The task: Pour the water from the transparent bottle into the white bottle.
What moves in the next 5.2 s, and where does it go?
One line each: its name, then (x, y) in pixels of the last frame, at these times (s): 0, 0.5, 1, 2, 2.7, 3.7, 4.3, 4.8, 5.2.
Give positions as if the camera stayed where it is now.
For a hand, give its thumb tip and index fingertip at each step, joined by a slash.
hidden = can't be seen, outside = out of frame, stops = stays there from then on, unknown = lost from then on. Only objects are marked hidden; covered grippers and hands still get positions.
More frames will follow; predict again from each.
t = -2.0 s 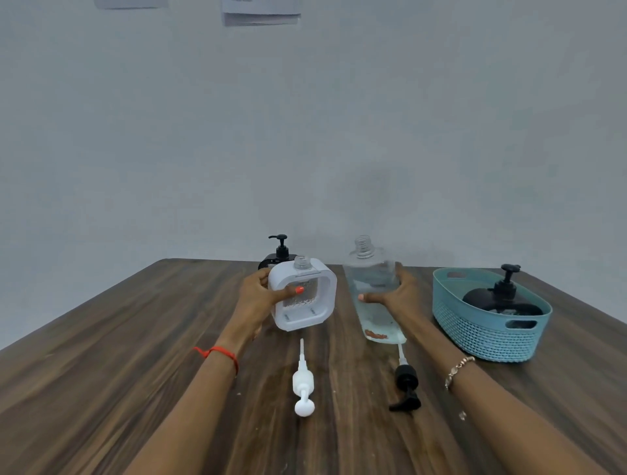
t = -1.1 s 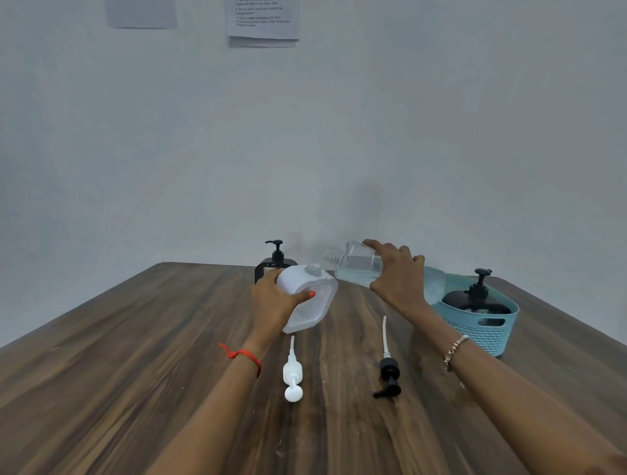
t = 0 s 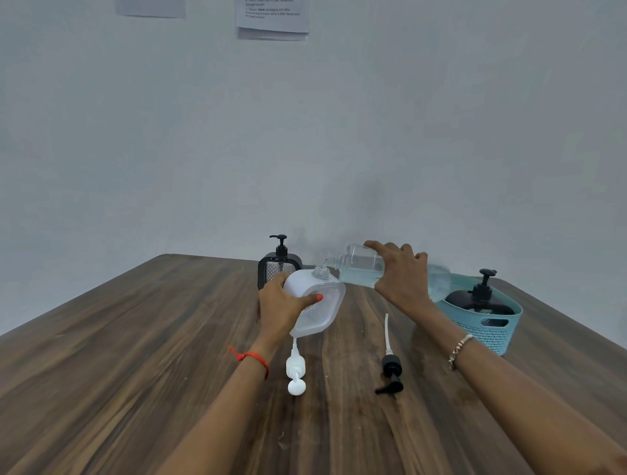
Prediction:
white square bottle: (315, 302) (316, 303) (316, 304) (316, 306) (316, 307) (317, 310) (312, 311) (294, 304) (289, 305)
tall transparent bottle: (388, 272) (389, 272) (390, 271) (391, 270) (392, 269) (394, 272) (385, 275) (366, 285) (359, 298)
left hand: (321, 294)/(299, 278) (322, 295)/(300, 280) (320, 296)/(299, 281) (320, 297)/(301, 281) (320, 298)/(301, 284) (321, 301)/(302, 285) (316, 302)/(299, 287) (298, 295)/(281, 282) (289, 296)/(277, 282)
right hand: (376, 274)/(366, 241) (380, 274)/(367, 240) (379, 272)/(367, 239) (384, 274)/(368, 238) (384, 274)/(368, 239) (387, 276)/(368, 242) (375, 285)/(369, 240) (354, 289)/(370, 258) (349, 301)/(360, 275)

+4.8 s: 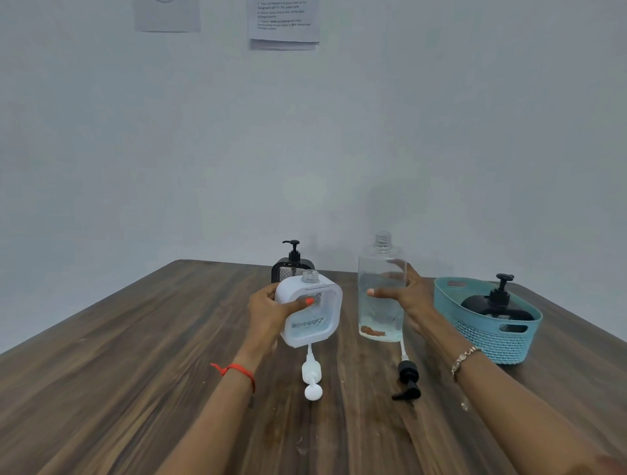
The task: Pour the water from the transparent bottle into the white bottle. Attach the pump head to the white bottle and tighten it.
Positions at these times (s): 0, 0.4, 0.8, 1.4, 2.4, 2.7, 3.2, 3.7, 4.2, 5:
white square bottle: (310, 309) (304, 310) (302, 307) (296, 308) (331, 315) (335, 312) (332, 310) (339, 309) stops
tall transparent bottle: (382, 291) (374, 303) (385, 320) stops
white pump head: (312, 372) (312, 372) (312, 372) (343, 304) (341, 238) (341, 261) (331, 263) (343, 260) stops
left hand: (313, 301)/(297, 288) (305, 301)/(292, 287) (303, 299)/(290, 287) (297, 301)/(283, 287) (329, 307)/(320, 284) (334, 304)/(325, 281) (328, 303)/(319, 279) (335, 305)/(328, 280) stops
right hand: (368, 295)/(384, 263) (364, 306)/(374, 280) (368, 299)/(378, 278) (338, 314)/(337, 303) (331, 249)/(334, 244) (324, 270)/(344, 267) (351, 268)/(350, 254) (331, 262)/(336, 253) (331, 274)/(328, 267) (329, 274)/(342, 252)

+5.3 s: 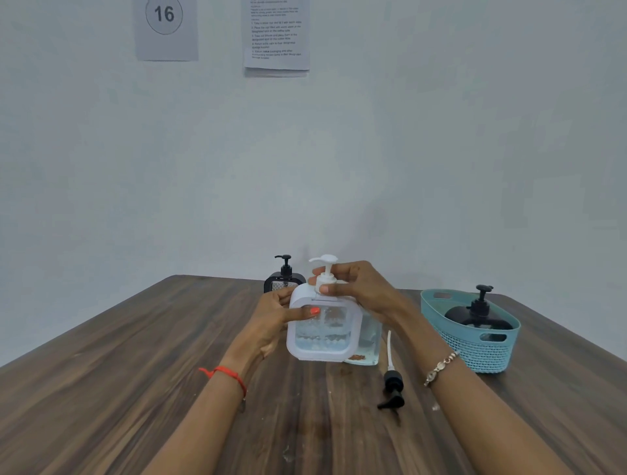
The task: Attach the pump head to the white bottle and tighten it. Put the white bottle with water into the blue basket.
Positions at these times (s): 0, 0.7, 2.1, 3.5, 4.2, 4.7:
white square bottle: (324, 322) (325, 330) (467, 256) (452, 306) stops
white pump head: (326, 276) (329, 280) (466, 219) (463, 293) stops
left hand: (318, 316)/(316, 294) (324, 320)/(319, 299) (468, 239)/(455, 231) (455, 304)/(449, 299) (454, 300)/(436, 288) (457, 299)/(446, 323)
right hand: (319, 289)/(313, 277) (315, 285)/(320, 278) (489, 243)/(493, 227) (491, 305)/(481, 303) (485, 302)/(474, 302) (484, 298)/(495, 310)

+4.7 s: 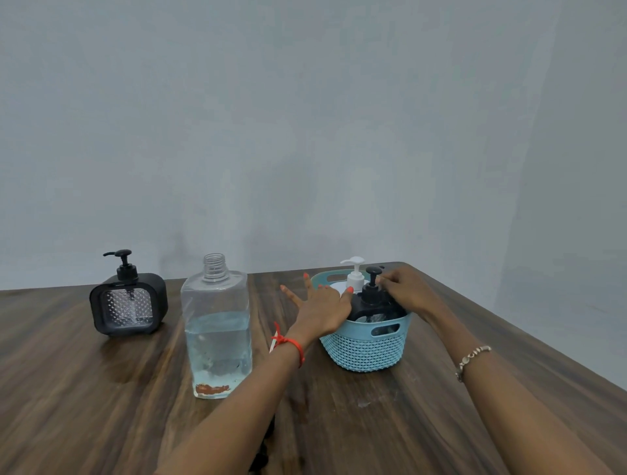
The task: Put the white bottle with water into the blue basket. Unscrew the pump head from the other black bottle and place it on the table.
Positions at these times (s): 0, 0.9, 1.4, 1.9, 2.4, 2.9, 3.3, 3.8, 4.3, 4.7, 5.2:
black square bottle with clear window: (129, 305) (129, 305) (129, 305) (129, 305) (123, 312) (82, 348) (62, 376) (68, 382) (61, 386) (28, 400) (37, 375)
black pump head: (126, 269) (126, 269) (126, 269) (126, 269) (126, 267) (71, 285) (27, 312) (8, 322) outside (48, 277) (79, 472)
left hand: (346, 286)/(335, 318) (229, 229)/(244, 239) (80, 327)/(84, 348) (105, 297)/(83, 294) (115, 301)/(112, 287) (67, 337)/(75, 313) (40, 362)/(46, 332) (40, 370)/(51, 331) (32, 372)/(38, 335) (4, 386)/outside (18, 362)/(1, 352)
right hand: (377, 279)/(388, 293) (248, 226)/(253, 212) (94, 340)/(106, 327) (110, 268)/(139, 255) (107, 269)/(118, 274) (42, 299)/(64, 299) (29, 329)/(37, 310) outside/(39, 322) outside/(57, 336) (77, 286)/(91, 250) (150, 424)/(97, 424)

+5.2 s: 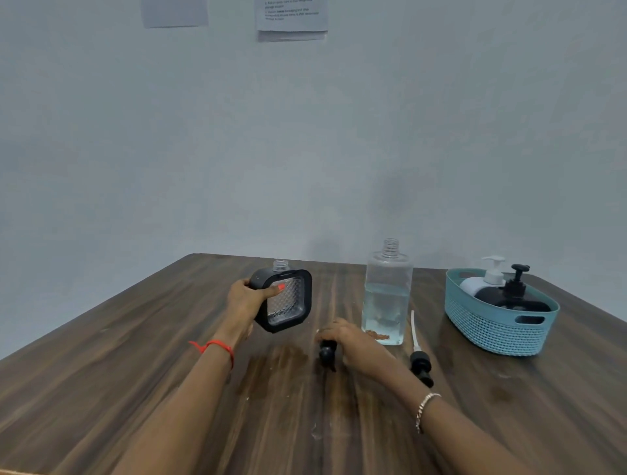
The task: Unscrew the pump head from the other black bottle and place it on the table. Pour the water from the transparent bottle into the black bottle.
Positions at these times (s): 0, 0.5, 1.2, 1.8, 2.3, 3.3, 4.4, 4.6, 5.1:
tall transparent bottle: (387, 296) (387, 296) (391, 281) (410, 263) stops
black square bottle with clear window: (284, 299) (311, 293) (321, 295) (334, 301) (335, 305) (336, 310) (335, 313) stops
black pump head: (327, 351) (290, 349) stops
left hand: (282, 287)/(267, 282) (304, 284)/(297, 272) (314, 285)/(310, 266) (330, 291)/(323, 270) (330, 295)/(323, 275) (330, 300)/(323, 279) stops
right hand: (347, 343)/(316, 335) (380, 285)/(415, 259) (371, 289)/(391, 257) (391, 274)/(394, 232) (396, 274)/(391, 235) (405, 280)/(391, 241) stops

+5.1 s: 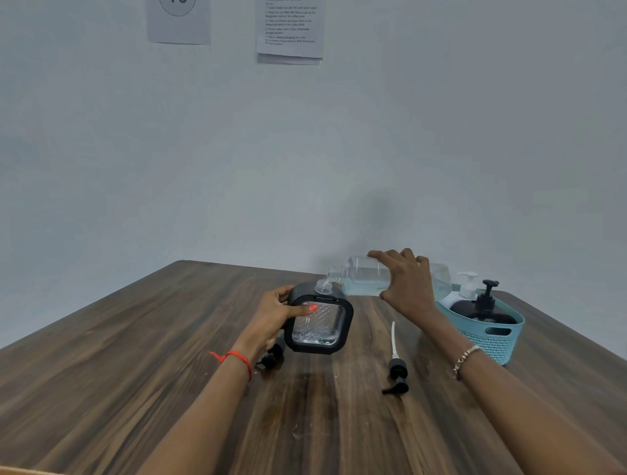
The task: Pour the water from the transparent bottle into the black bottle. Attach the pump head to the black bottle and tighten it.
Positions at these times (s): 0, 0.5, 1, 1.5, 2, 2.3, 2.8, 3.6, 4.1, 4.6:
tall transparent bottle: (390, 277) (390, 278) (390, 277) (390, 278) (391, 279) (390, 279) (382, 281) (372, 308) stops
black square bottle with clear window: (318, 321) (319, 322) (318, 323) (318, 326) (318, 327) (318, 327) (318, 325) (297, 315) (266, 294) (257, 294)
black pump head: (273, 355) (273, 355) (273, 355) (273, 355) (273, 355) (273, 355) (273, 355) (273, 355) (273, 355) (314, 286)
left hand: (315, 311)/(309, 291) (315, 312)/(310, 292) (314, 313)/(308, 293) (314, 316)/(308, 296) (313, 318)/(308, 297) (314, 318)/(307, 297) (313, 316)/(307, 295) (291, 306)/(285, 288) (260, 286)/(252, 268) (251, 286)/(242, 268)
right hand: (389, 292)/(371, 257) (389, 291)/(369, 255) (388, 291)/(370, 255) (391, 293)/(370, 257) (393, 293)/(371, 257) (391, 293)/(370, 257) (362, 298)/(366, 254) (355, 306)/(380, 276) (313, 339)/(290, 325) (308, 291)/(307, 279)

